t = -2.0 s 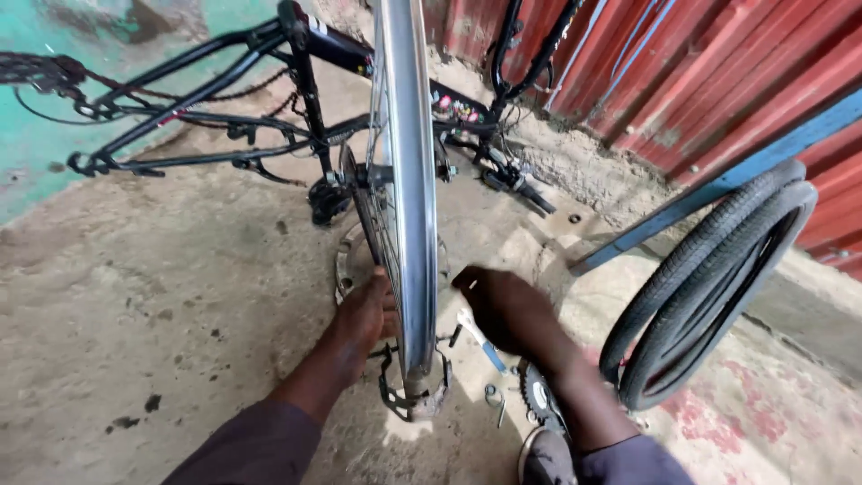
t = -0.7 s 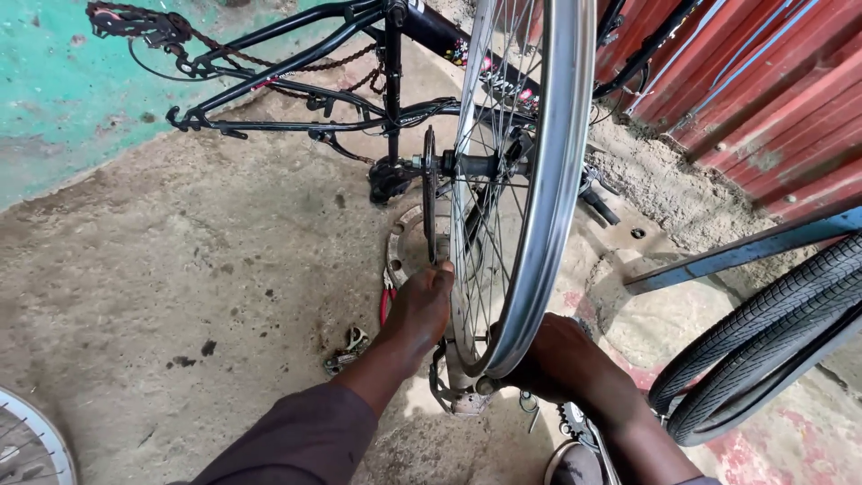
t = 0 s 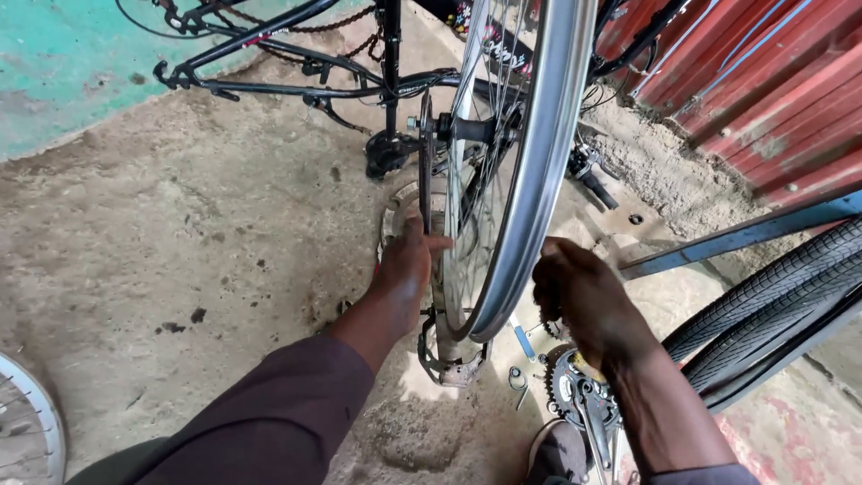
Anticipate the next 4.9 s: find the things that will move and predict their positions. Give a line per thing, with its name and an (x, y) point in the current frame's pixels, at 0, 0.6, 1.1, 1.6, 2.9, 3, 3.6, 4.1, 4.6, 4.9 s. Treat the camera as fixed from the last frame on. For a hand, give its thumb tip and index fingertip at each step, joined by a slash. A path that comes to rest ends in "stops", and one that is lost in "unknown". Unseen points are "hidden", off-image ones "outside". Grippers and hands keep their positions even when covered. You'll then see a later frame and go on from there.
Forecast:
left hand: (415, 211)/(451, 237) (423, 186)/(489, 239) (398, 211)/(441, 242) (310, 207)/(359, 219) (368, 191)/(429, 227) (370, 214)/(419, 239) (404, 246)/(436, 256) (409, 215)/(461, 255) (388, 223)/(432, 244) (403, 232)/(434, 249)
right hand: (543, 259)/(524, 255) (514, 310)/(515, 316) (470, 367)/(497, 369) (503, 331)/(514, 316) (487, 374)/(513, 359) (480, 373)/(516, 352) (484, 347)/(495, 330) (492, 334)/(512, 332) (465, 352)/(502, 340) (484, 338)/(496, 330)

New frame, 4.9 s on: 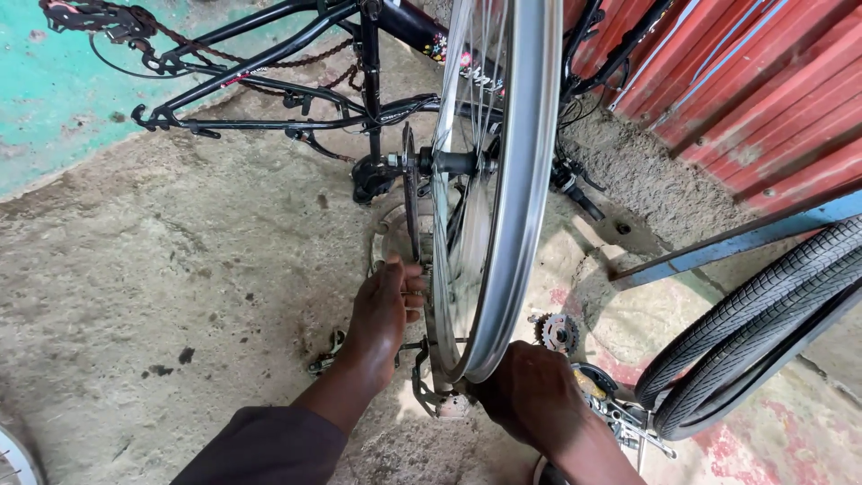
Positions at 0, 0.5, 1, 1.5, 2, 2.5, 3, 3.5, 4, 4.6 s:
left hand: (391, 261)/(424, 275) (417, 266)/(431, 273) (385, 229)/(447, 281) (411, 266)/(430, 274) (382, 229)/(429, 264) (422, 264)/(446, 288) (386, 229)/(431, 253) (409, 230)/(445, 252) (397, 256)/(427, 273) (417, 271)/(439, 281)
right hand: (477, 365)/(489, 355) (493, 362)/(498, 368) (488, 362)/(496, 373) (477, 372)/(499, 366) (474, 375)/(497, 364) (478, 371)/(499, 369) (478, 374)/(498, 359) (474, 384)/(498, 367) (470, 369)/(487, 358) (475, 386)/(490, 374)

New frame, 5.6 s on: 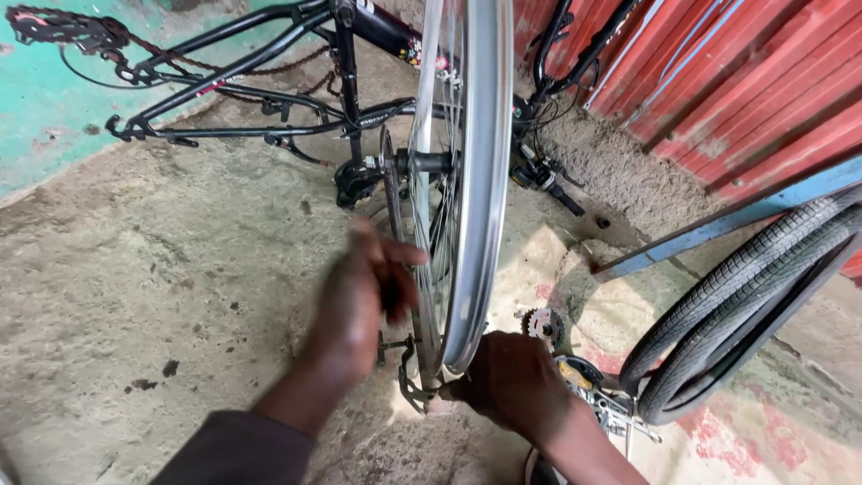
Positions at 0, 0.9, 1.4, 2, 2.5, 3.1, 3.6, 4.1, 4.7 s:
left hand: (357, 227)/(408, 273) (405, 281)/(425, 297) (372, 246)/(413, 275) (398, 279)/(418, 298) (395, 264)/(434, 287) (411, 282)/(429, 300) (395, 284)/(418, 296) (390, 261)/(420, 290) (400, 276)/(434, 311)
right hand: (446, 392)/(482, 373) (456, 375)/(476, 370) (452, 388)/(489, 371) (450, 372)/(478, 366) (448, 385)/(479, 367) (479, 357)/(465, 342) (474, 353)/(457, 321) (464, 335)/(466, 302) (465, 327)/(471, 305)

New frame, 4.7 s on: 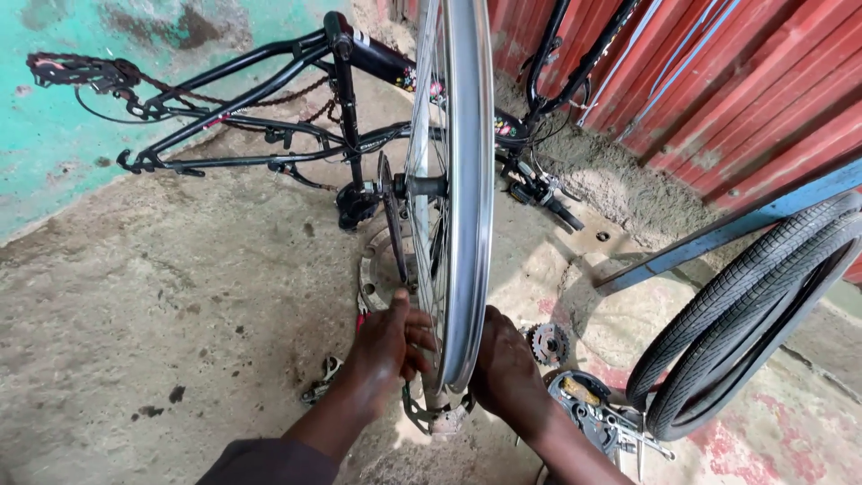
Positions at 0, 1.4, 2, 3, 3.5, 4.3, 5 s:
left hand: (398, 291)/(433, 324) (380, 257)/(413, 313) (378, 271)/(409, 300) (377, 281)/(406, 292) (383, 282)/(413, 298) (358, 278)/(395, 289) (380, 276)/(435, 315)
right hand: (464, 339)/(470, 317) (469, 306)/(450, 310) (479, 299)/(451, 309) (535, 279)/(503, 287) (534, 291)/(525, 281) (474, 391)/(476, 379) (484, 369)/(491, 365)

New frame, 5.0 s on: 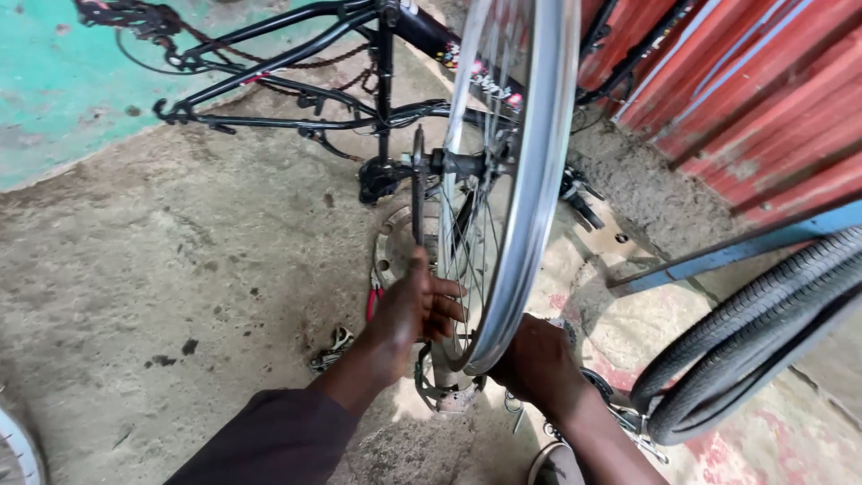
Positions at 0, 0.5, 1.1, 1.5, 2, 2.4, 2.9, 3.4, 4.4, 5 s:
left hand: (410, 250)/(461, 294) (353, 239)/(387, 260) (377, 211)/(431, 238) (346, 218)/(377, 236) (392, 212)/(449, 247) (412, 257)/(427, 279) (414, 252)/(453, 276) (383, 247)/(419, 267) (426, 256)/(459, 291) (409, 255)/(436, 272)
right hand: (500, 354)/(507, 350) (534, 273)/(518, 277) (525, 272)/(503, 269) (553, 257)/(531, 263) (500, 298)/(495, 304) (476, 351)/(487, 339) (487, 355)/(507, 338) (475, 366)/(494, 340) (483, 358)/(500, 348) (484, 359)/(497, 350)

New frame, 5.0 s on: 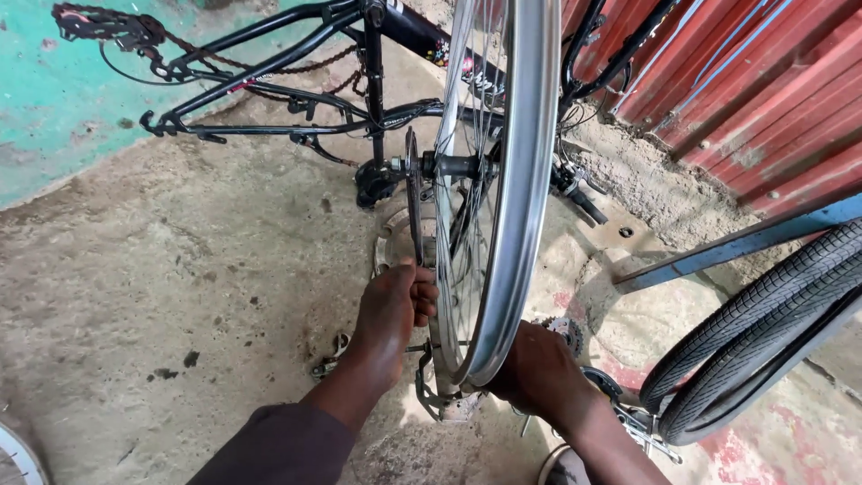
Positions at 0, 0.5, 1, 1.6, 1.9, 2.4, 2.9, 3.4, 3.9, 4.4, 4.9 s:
left hand: (404, 266)/(433, 282) (419, 266)/(430, 275) (401, 247)/(444, 272) (417, 273)/(431, 297) (420, 262)/(452, 299) (397, 250)/(436, 273) (406, 260)/(436, 282) (420, 315)/(409, 315) (409, 376)/(391, 356) (405, 365)/(397, 349) (428, 353)/(431, 333)
right hand: (486, 368)/(499, 358) (478, 374)/(496, 354) (478, 382)/(493, 360) (477, 384)/(503, 354) (483, 389)/(502, 358) (486, 388)/(496, 361) (482, 382)/(489, 361) (482, 373)/(486, 362) (487, 385)/(495, 376) (494, 391)/(502, 378) (495, 384)/(490, 368)

